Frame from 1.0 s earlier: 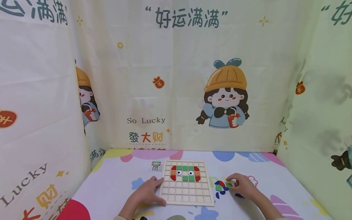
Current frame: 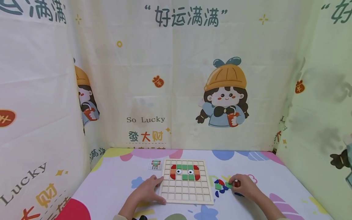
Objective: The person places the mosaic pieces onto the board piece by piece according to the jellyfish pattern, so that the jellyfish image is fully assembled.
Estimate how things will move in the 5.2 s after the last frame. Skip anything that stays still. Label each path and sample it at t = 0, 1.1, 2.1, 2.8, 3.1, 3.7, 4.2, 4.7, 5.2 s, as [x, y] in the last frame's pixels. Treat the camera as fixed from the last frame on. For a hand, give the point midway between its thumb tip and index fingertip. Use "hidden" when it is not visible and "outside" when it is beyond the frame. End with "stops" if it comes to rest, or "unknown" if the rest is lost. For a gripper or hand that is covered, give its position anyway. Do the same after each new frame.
green square tile: [228, 185] [199, 176] [185, 177] [180, 176] stops
right hand: [231, 189] [201, 180] [180, 182] [178, 181] [183, 178] [204, 174] [218, 177] [224, 183] [220, 184]

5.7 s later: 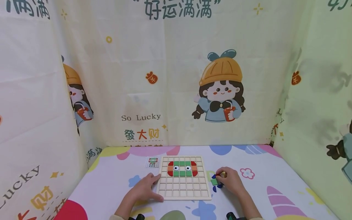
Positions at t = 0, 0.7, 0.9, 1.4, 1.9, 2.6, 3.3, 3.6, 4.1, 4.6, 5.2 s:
red quarter-circle tile: [218, 176] [197, 177] [194, 179] [192, 180] stops
green square tile: [214, 182] [214, 182] [214, 182] [214, 182] [214, 182] [214, 182] [214, 183] [214, 182] [214, 182] [211, 180] [193, 180]
right hand: [217, 178] [195, 180] [192, 183] [192, 183] [189, 183] [213, 182] [214, 186] [214, 186] [215, 186] [213, 185] [195, 184]

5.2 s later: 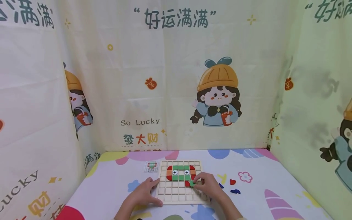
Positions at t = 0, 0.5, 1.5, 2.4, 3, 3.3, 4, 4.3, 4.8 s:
green square tile: [192, 183] [183, 183] stops
red quarter-circle tile: [233, 182] [233, 182] [233, 182] [233, 181] [227, 181] [225, 179] stops
right hand: [194, 187] [184, 187] [191, 185] [231, 184] [227, 185] [225, 184] [224, 184] [225, 183] [223, 183]

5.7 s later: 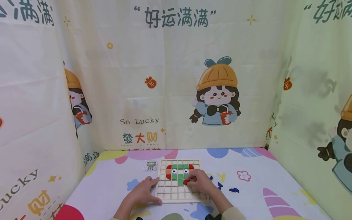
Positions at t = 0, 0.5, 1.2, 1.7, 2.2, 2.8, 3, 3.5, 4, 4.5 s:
red quarter-circle tile: [186, 182] [183, 182] [174, 183] stops
right hand: [186, 185] [183, 184] [174, 186] [183, 181] [201, 178] [209, 179] [209, 180] [209, 182] [212, 180] [211, 180]

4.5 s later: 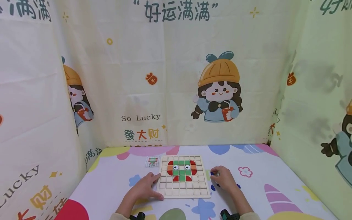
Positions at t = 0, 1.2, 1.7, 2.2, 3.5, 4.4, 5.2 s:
dark blue half-circle tile: [212, 174] [193, 183] [191, 184] stops
dark blue half-circle tile: [234, 186] [234, 186] [234, 186] [234, 186] [234, 185] [222, 181] [204, 178]
dark blue half-circle tile: [238, 186] [238, 186] [238, 186] [238, 186] [238, 186] [226, 187] hidden
right hand: [212, 176] [190, 187] [190, 186] [189, 187] [233, 189] [223, 184] [204, 180]

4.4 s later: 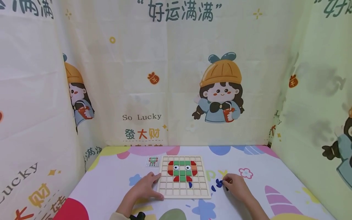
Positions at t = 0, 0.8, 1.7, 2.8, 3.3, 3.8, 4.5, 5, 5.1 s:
dark blue half-circle tile: [222, 182] [205, 178] [191, 191] stops
right hand: [224, 185] [204, 181] [191, 193] [189, 195] [189, 195] [196, 190] [227, 190] [226, 191] [223, 190]

